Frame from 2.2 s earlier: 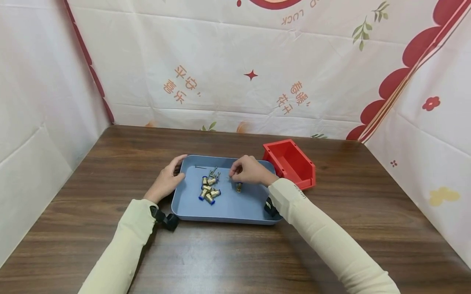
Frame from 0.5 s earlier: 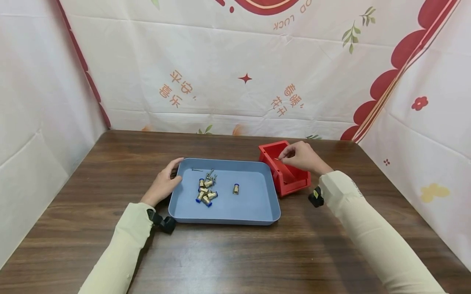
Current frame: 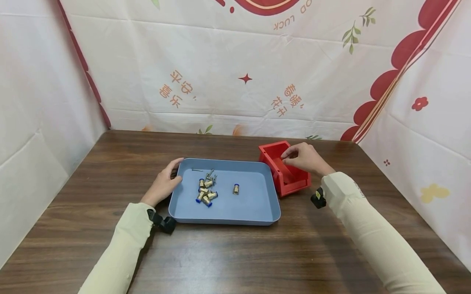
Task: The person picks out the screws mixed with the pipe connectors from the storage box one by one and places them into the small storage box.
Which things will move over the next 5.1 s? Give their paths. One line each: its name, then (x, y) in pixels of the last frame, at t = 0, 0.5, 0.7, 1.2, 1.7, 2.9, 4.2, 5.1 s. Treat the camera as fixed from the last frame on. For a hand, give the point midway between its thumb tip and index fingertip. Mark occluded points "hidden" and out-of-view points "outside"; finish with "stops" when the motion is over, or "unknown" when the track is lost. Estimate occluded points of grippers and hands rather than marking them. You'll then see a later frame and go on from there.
thin metal screw: hidden hidden hidden hidden hidden (213, 180) (216, 176) (238, 163)
right hand: (291, 160) (289, 159) (285, 157) (265, 156) (247, 164) (221, 181) (226, 177) (250, 163)

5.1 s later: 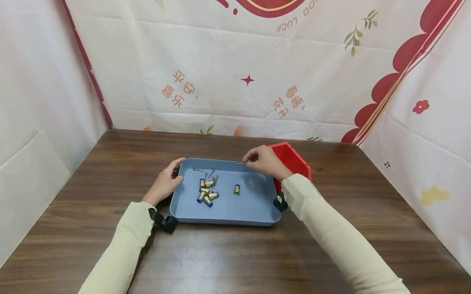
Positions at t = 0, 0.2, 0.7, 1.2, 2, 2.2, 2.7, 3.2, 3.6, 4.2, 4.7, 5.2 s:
thin metal screw: (240, 163) (248, 162) (270, 156) (280, 158) (280, 160) hidden hidden hidden hidden hidden hidden hidden
right hand: (252, 164) (260, 162) (281, 157) (292, 159) (293, 162) (293, 162) (289, 160) (281, 155) (268, 157) (250, 164) (233, 174) (220, 184)

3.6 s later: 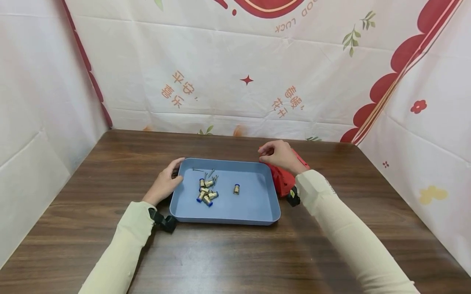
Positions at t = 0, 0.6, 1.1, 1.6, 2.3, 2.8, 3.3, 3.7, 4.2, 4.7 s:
thin metal screw: hidden hidden hidden (212, 182) (209, 190) (209, 191) (214, 189) (215, 188) (220, 180) (233, 169)
right hand: (267, 157) (249, 164) (232, 174) (220, 183) (217, 189) (217, 189) (223, 185) (227, 184) (228, 180) (243, 169)

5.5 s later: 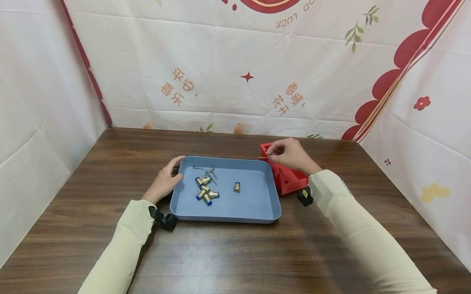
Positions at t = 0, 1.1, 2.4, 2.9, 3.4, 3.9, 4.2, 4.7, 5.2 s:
thin metal screw: (264, 158) (287, 159) hidden hidden hidden hidden hidden hidden hidden
right hand: (276, 157) (298, 159) (277, 155) (256, 158) (241, 164) (230, 172) (225, 177) (221, 180) (220, 181)

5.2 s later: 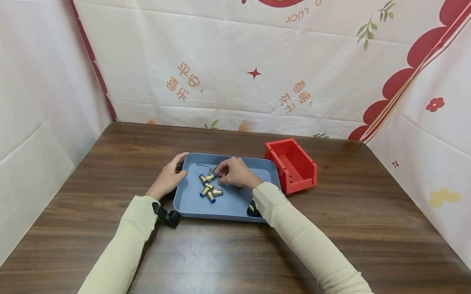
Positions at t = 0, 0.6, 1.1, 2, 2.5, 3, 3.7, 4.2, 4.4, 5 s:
thin metal screw: hidden (218, 177) (218, 177) (222, 173) (231, 171) (246, 164) (279, 156) (284, 155) (285, 156) hidden
right hand: (224, 179) (226, 179) (227, 179) (231, 175) (240, 173) (254, 166) (286, 157) (296, 157) stops

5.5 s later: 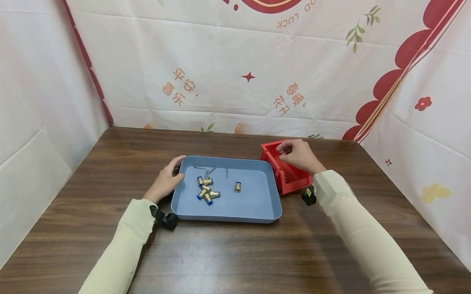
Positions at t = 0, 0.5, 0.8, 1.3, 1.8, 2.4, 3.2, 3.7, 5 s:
right hand: (286, 155) (272, 153) (262, 155) (248, 161) (239, 166) (233, 172) (233, 175) (233, 176) (243, 168)

